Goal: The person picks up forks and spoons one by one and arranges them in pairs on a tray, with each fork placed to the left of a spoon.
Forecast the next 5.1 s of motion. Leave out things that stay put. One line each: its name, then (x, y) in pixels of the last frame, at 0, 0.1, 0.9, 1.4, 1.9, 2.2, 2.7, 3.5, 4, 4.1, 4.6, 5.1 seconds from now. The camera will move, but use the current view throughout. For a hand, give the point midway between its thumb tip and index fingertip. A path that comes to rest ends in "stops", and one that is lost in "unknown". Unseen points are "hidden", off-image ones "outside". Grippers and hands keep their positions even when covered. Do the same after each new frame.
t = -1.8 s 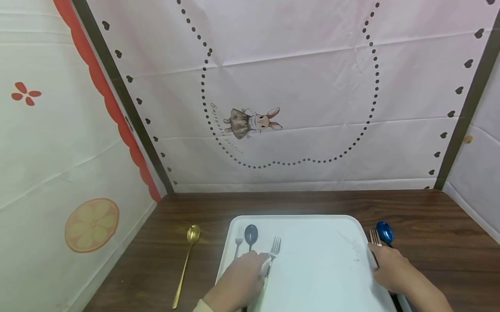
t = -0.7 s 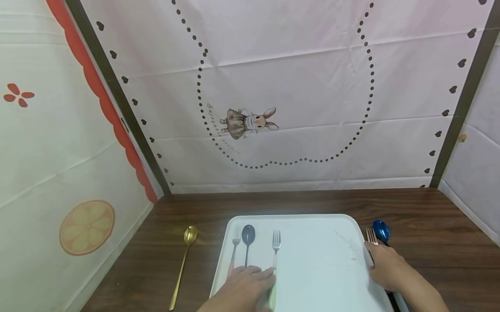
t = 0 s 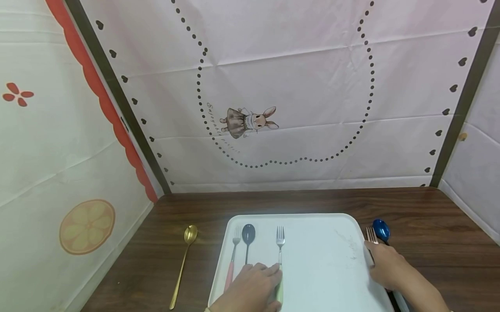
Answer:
left hand: (270, 286) (271, 286) (274, 285) (272, 285) (267, 284) (262, 283) (272, 293) (269, 292) (259, 284) (257, 283) (250, 279) (242, 274)

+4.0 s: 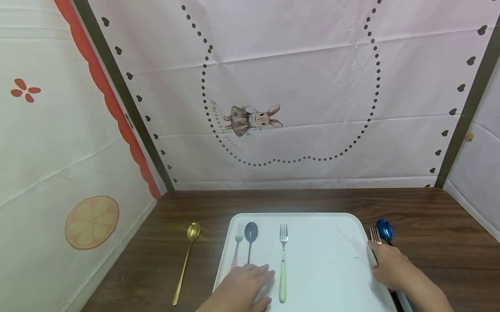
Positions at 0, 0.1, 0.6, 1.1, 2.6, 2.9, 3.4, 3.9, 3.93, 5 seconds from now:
left hand: (262, 282) (260, 281) (252, 277) (245, 271) (219, 257) (213, 257) (203, 258) (195, 259) (194, 259) (182, 265)

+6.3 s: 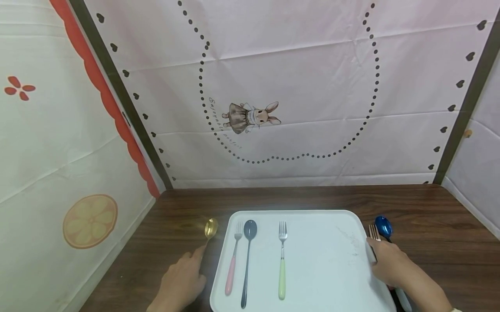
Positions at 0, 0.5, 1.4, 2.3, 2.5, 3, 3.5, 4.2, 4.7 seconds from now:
long gold spoon: (200, 257) (205, 257) (215, 251) (224, 253) (227, 252) (234, 250) (239, 252) (248, 252) (258, 253)
left hand: (193, 259) (197, 258) (207, 253) (218, 255) (220, 253) (225, 252) (230, 255) (240, 255) (249, 256)

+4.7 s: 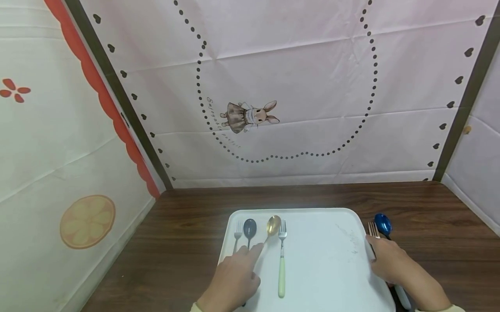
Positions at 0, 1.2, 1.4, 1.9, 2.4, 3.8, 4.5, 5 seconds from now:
long gold spoon: (257, 253) (270, 258) (274, 259) (279, 263) (283, 265) (294, 267) (296, 264) (295, 263)
left hand: (249, 256) (262, 260) (265, 261) (270, 265) (275, 262) (287, 293) (284, 292) (289, 289)

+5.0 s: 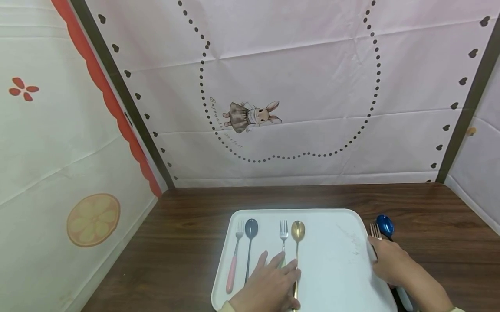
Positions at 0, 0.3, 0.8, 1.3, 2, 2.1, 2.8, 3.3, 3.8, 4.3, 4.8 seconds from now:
left hand: (290, 289) (291, 287) (293, 287) (294, 287) (287, 273) (285, 273) (273, 265) (262, 261) (251, 254) (241, 250) (232, 247)

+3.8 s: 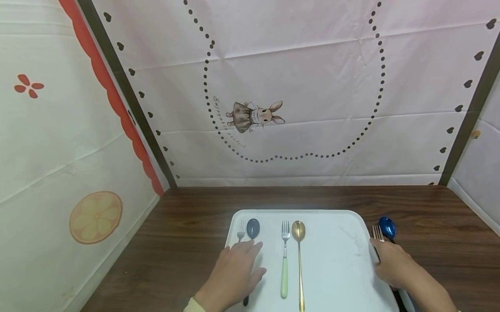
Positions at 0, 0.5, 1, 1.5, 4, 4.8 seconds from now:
left hand: (253, 254) (243, 250) (234, 246) (227, 246) (217, 251) (216, 252)

